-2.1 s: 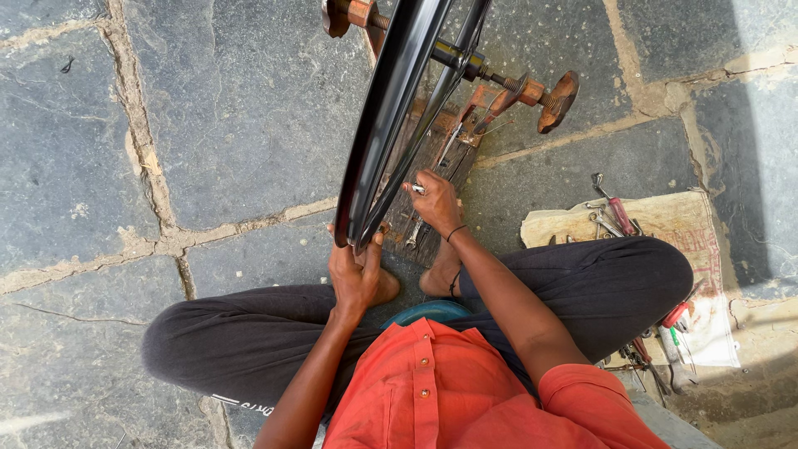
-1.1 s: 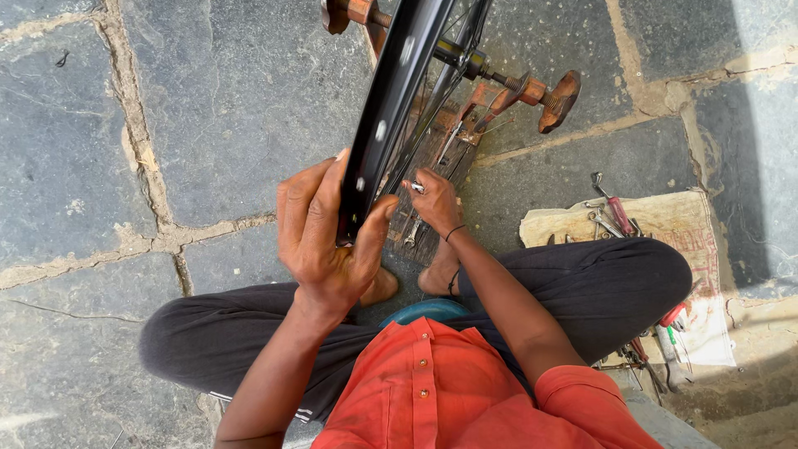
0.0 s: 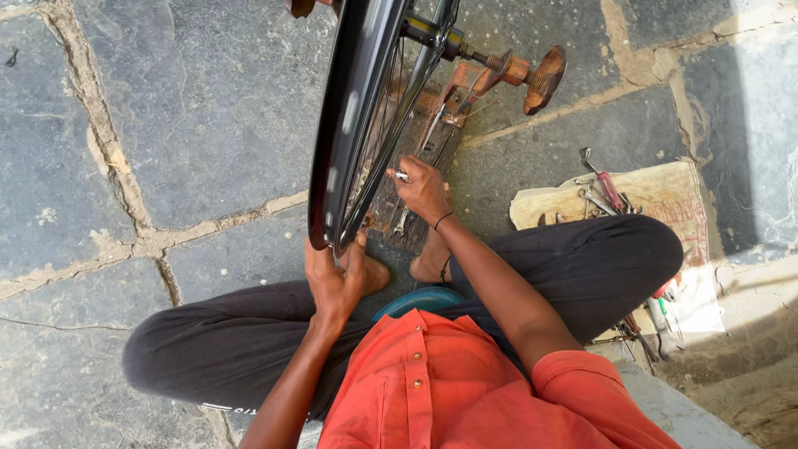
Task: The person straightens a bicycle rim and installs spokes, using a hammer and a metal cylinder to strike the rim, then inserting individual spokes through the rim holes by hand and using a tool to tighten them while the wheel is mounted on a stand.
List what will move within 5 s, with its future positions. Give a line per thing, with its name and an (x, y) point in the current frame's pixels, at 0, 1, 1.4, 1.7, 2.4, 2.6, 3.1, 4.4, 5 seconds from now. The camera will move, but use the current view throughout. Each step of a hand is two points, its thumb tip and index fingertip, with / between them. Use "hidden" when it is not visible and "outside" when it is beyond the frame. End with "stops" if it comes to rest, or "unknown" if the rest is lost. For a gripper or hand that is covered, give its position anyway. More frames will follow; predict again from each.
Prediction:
black spoked bicycle wheel: (414, 27) (412, 26) (416, 24) (412, 12) (432, 25) (432, 31) (438, 27) (427, 15) (427, 15)
small round spoke key: (400, 176) (401, 177) (411, 189) (364, 245) hidden hidden hidden hidden (416, 204)
left hand: (358, 234)/(340, 223) (361, 232)/(346, 223) (353, 245)/(335, 231) (354, 242)/(309, 207) (379, 195)/(327, 133) (387, 191)/(345, 123) (402, 193)/(345, 118) (259, 186)/(274, 184) (353, 152)/(353, 147)
right hand: (389, 173)/(413, 179) (390, 171)/(413, 178) (395, 190)/(412, 177) (373, 226)/(376, 202) (377, 151)/(356, 90) (371, 151)/(345, 88) (374, 133)/(376, 103) (461, 174)/(457, 182) (423, 197)/(428, 193)

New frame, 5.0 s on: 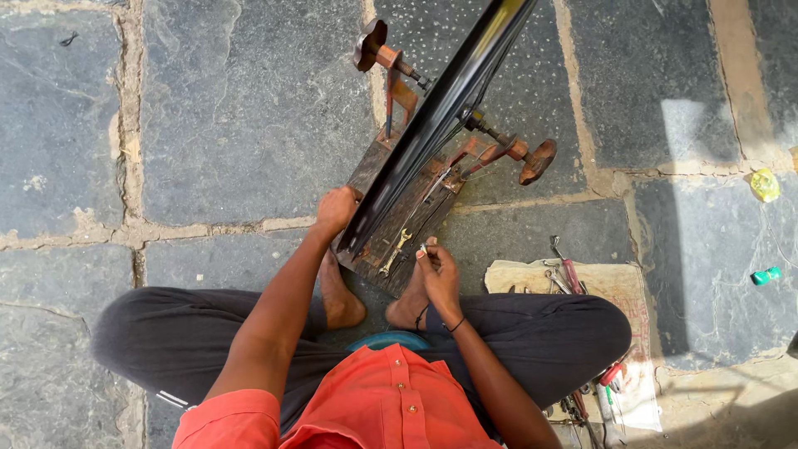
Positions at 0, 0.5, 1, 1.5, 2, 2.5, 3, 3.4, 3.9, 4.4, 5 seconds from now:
black spoked bicycle wheel: (451, 105) (451, 105) (451, 105) (457, 99) (507, 109) (498, 113) stops
small round spoke key: (423, 249) (413, 251) (423, 235) (430, 227) stops
rusty orange clamp screw knob: (537, 162) (537, 162) (537, 162) (537, 162) (558, 172) (562, 179) (559, 181) (545, 190) (547, 174) (544, 187) (562, 185)
dark scalloped clamp screw knob: (370, 45) (370, 45) (370, 45) (370, 45) (370, 45) (387, 64) (378, 84) (379, 85) (381, 69) (386, 71) (410, 60)
left hand: (360, 202)/(360, 199) (375, 200)/(363, 199) (377, 199)/(363, 199) (362, 182)/(365, 162) (509, 165)/(494, 52) (407, 43)/(408, 33) (413, 45)/(403, 69) (399, 55)/(395, 77) (407, 29)/(401, 53) (411, 37)/(410, 59) (429, 29)/(430, 54)
right hand: (419, 251)/(423, 250) (411, 253)/(416, 251) (417, 240)/(424, 240) (499, 181)/(488, 186) (560, 150)/(549, 159) (558, 158)/(554, 165) (561, 162)/(556, 170) (554, 154)/(538, 170) (551, 149)/(540, 164) (557, 156)/(542, 170) (566, 150)/(550, 166)

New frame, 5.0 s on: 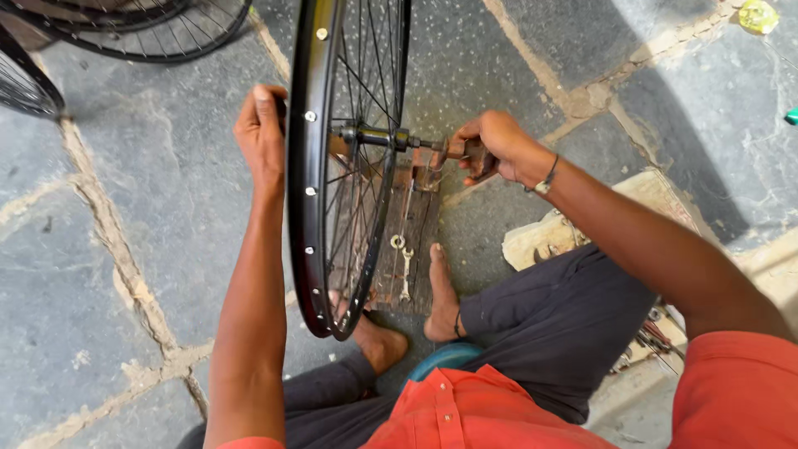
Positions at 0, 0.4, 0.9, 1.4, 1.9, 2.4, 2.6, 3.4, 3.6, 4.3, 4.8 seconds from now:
black spoked bicycle wheel: (364, 135) (364, 135) (364, 135) (364, 135) (364, 135) (364, 135) (364, 135) (364, 135) (364, 135) (349, 116) (415, 47)
rusty orange clamp screw knob: (478, 156) (463, 145) (467, 142) (463, 154) (475, 152) (462, 163) (461, 170) (446, 161) (454, 149) stops
dark scalloped clamp screw knob: (279, 115) (267, 123) (280, 111) (269, 132) (270, 133) (252, 131) (249, 134) (235, 125) stops
left hand: (269, 88)/(288, 104) (272, 81)/(288, 108) (276, 73)/(276, 90) (272, 86)/(275, 110) (279, 84)/(279, 113) (225, 92)/(257, 105) (207, 115)/(241, 153) (197, 119)/(240, 153) (168, 116)/(225, 142) unknown
right hand: (463, 123)/(458, 144) (461, 126)/(458, 128) (458, 128)/(457, 109) (454, 146)/(454, 128) (460, 139)/(457, 144) (445, 150)/(454, 141) (442, 164)/(459, 116) (433, 143)/(472, 104) (442, 204)/(466, 166) (287, 195)/(321, 123) (486, 28)/(501, 28)

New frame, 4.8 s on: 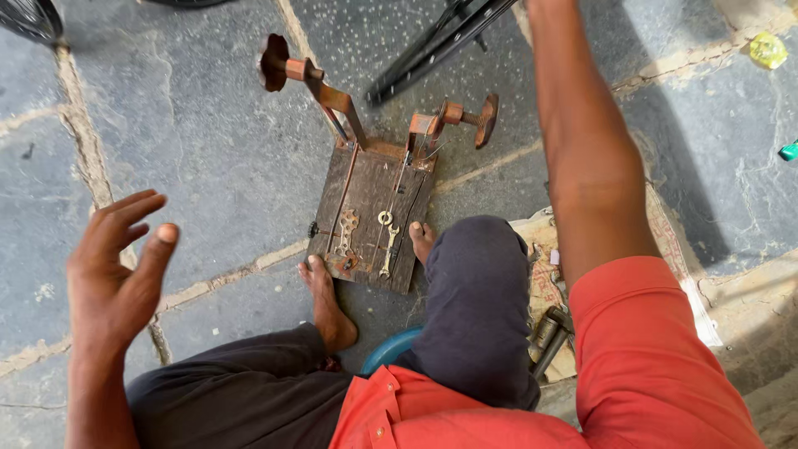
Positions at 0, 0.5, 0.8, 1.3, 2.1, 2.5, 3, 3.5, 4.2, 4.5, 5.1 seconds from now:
black spoked bicycle wheel: (461, 19) (491, 44) (486, 90) stops
left hand: (178, 225)/(162, 197) (118, 216)/(94, 206) (121, 214)/(94, 202) (92, 234)/(68, 230) (111, 232)/(90, 233) (110, 239)/(90, 240) (111, 244)/(91, 244) (121, 245)/(99, 246) (123, 248)/(98, 249) (124, 250)/(100, 250) (229, 239)/(205, 236)
right hand: (538, 8)/(553, 9) (520, 127)/(518, 128) (475, 159)/(463, 163) (430, 180)/(421, 194) (435, 186)/(416, 192) (440, 185)/(417, 191) (431, 188)/(417, 191) (424, 191)/(414, 190) (418, 190)/(421, 186) (416, 192)/(420, 190) (425, 196)/(431, 184)

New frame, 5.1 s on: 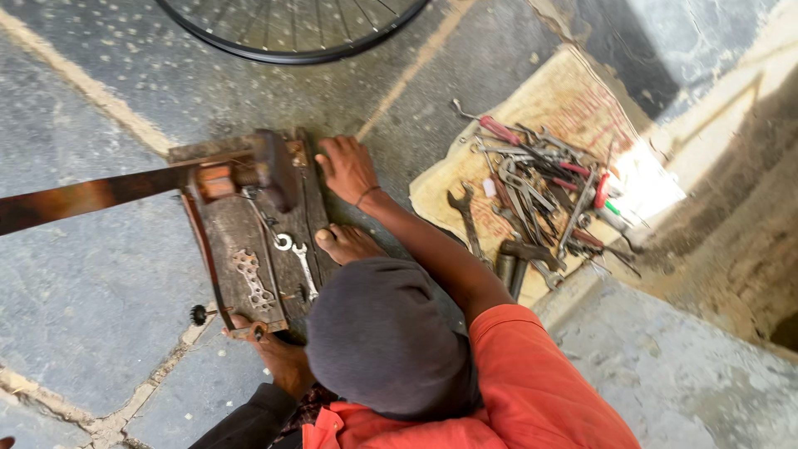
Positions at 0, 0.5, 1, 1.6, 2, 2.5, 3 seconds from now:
silver offset ring spanner: (479, 120) (458, 124) (419, 183) (350, 146) (441, 139) (444, 173) (438, 190)
left hand: (122, 357)/(101, 357) (226, 335)/(195, 334) (255, 331)/(222, 327) (259, 311)/(223, 308) (297, 293)/(255, 280) (328, 281)/(288, 252) (337, 283)/(303, 248)
right hand: (328, 162)/(327, 144) (465, 122)/(465, 116) (443, 159)/(440, 162) (357, 157)/(361, 148) (428, 152)/(434, 151) (452, 193)/(456, 190) (538, 205)/(544, 203)

